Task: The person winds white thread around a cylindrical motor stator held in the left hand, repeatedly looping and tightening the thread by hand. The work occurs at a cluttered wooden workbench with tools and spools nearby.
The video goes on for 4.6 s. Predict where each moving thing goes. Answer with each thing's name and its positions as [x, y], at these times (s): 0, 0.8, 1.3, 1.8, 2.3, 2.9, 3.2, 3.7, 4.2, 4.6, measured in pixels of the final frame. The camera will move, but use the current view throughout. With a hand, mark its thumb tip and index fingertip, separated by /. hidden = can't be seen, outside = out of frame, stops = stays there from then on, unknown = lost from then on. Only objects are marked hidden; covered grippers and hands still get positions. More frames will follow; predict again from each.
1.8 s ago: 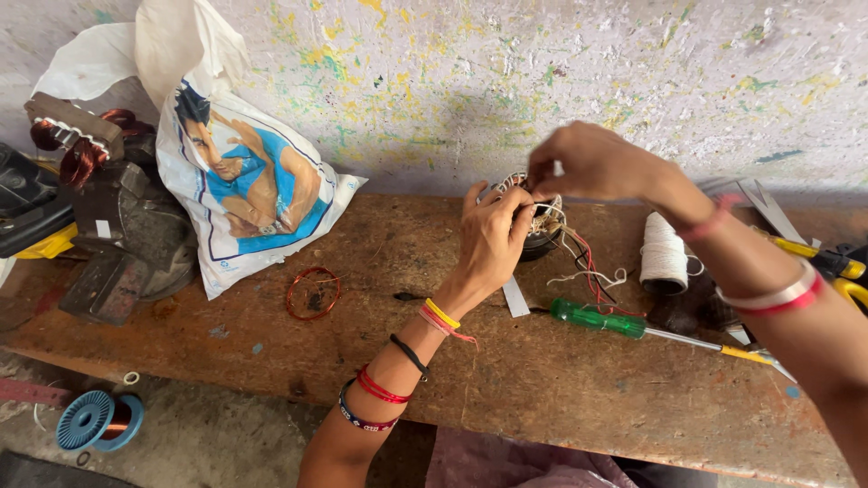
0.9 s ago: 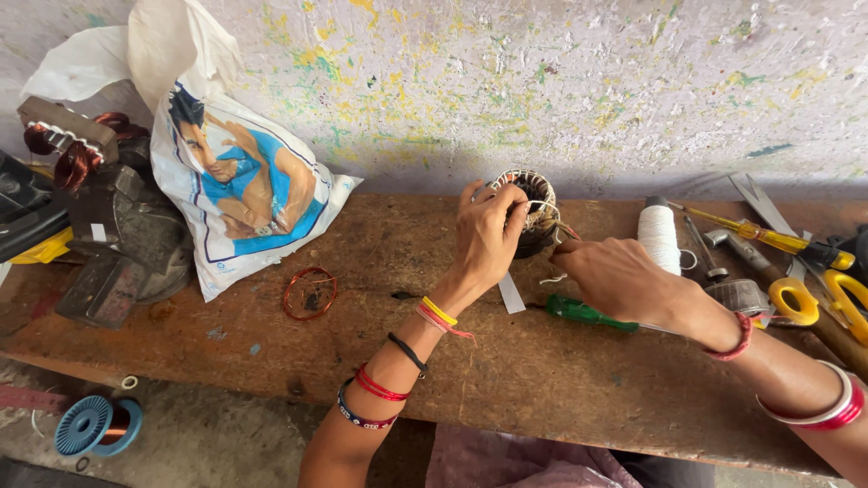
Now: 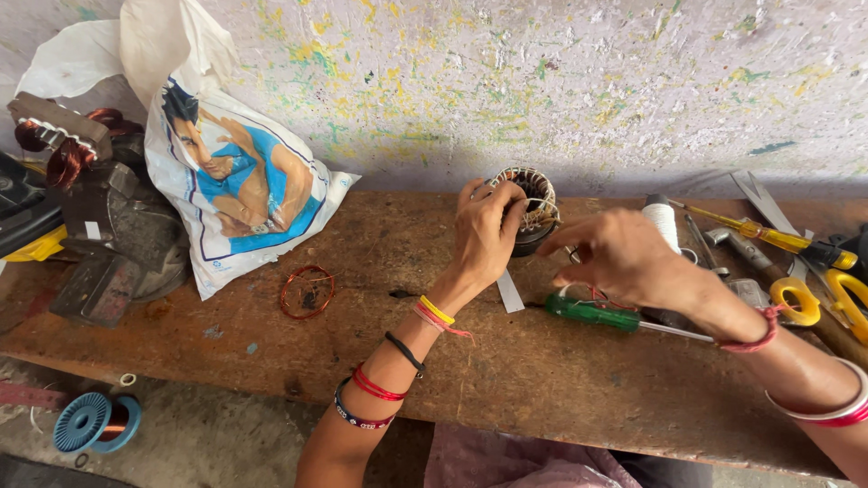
length of white thread: [564, 252] [575, 253] [568, 250] [553, 226] [563, 251] [544, 209] [541, 205] [534, 205] [554, 246] [548, 224]
right hand: [559, 283]/[544, 250] [577, 230]/[573, 218] [567, 239]/[568, 226] [553, 241]/[557, 229] [557, 236]/[567, 226] [560, 247]/[570, 248] [563, 250]/[559, 246] [541, 253]/[539, 240] [560, 265]/[565, 245] [556, 257]/[579, 256]

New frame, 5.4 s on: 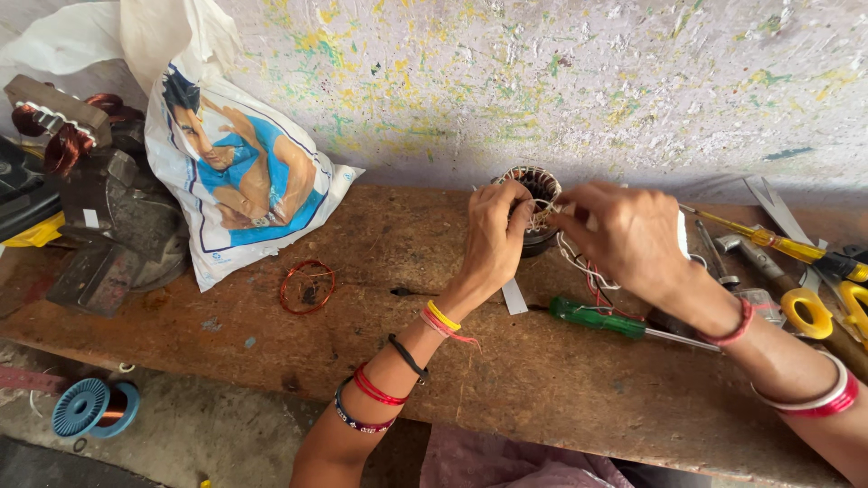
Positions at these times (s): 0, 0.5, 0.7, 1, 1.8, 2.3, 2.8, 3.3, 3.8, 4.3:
length of white thread: [572, 255] [578, 262] [578, 259] [579, 257] [560, 240] [612, 202] [570, 233] [577, 235] [566, 229] [569, 222]
right hand: [554, 222]/[563, 206] [536, 191]/[536, 181] [551, 190]/[545, 185] [543, 208]/[533, 194] [618, 98]/[616, 100] [725, 93]/[710, 93] [573, 229]/[574, 221] [577, 219]/[577, 219] [576, 237]/[582, 236] [560, 198]/[549, 197]

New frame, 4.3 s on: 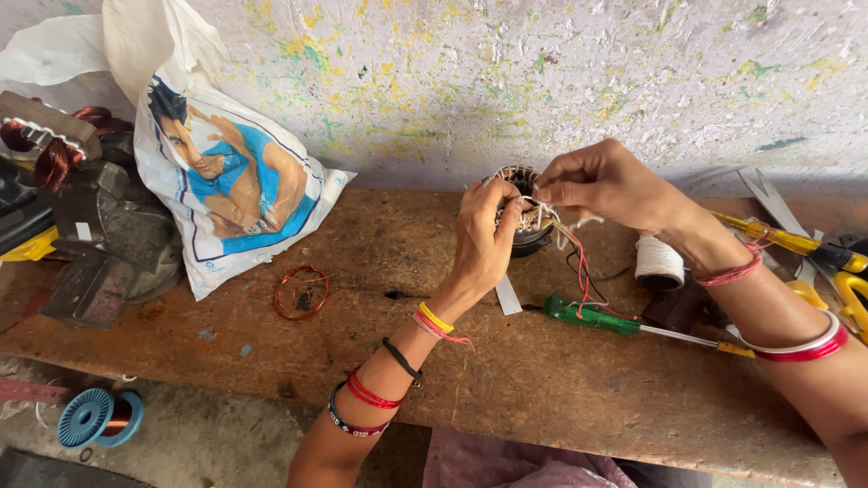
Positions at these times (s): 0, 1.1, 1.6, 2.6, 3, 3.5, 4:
length of white thread: [556, 221] [557, 219] [548, 217] [592, 169] [626, 180] [681, 136] [690, 159]
left hand: [519, 198]/[515, 203] [519, 198]/[514, 206] [518, 198]/[514, 205] [517, 199]/[517, 202] [524, 202]/[522, 202] [537, 220]/[530, 209] [540, 220]/[538, 211]
right hand: [546, 197]/[536, 196] [569, 206]/[566, 201] [564, 212]/[559, 206] [613, 142]/[597, 143] [642, 142]/[627, 159] [736, 76]/[717, 98] [729, 113]/[704, 140]

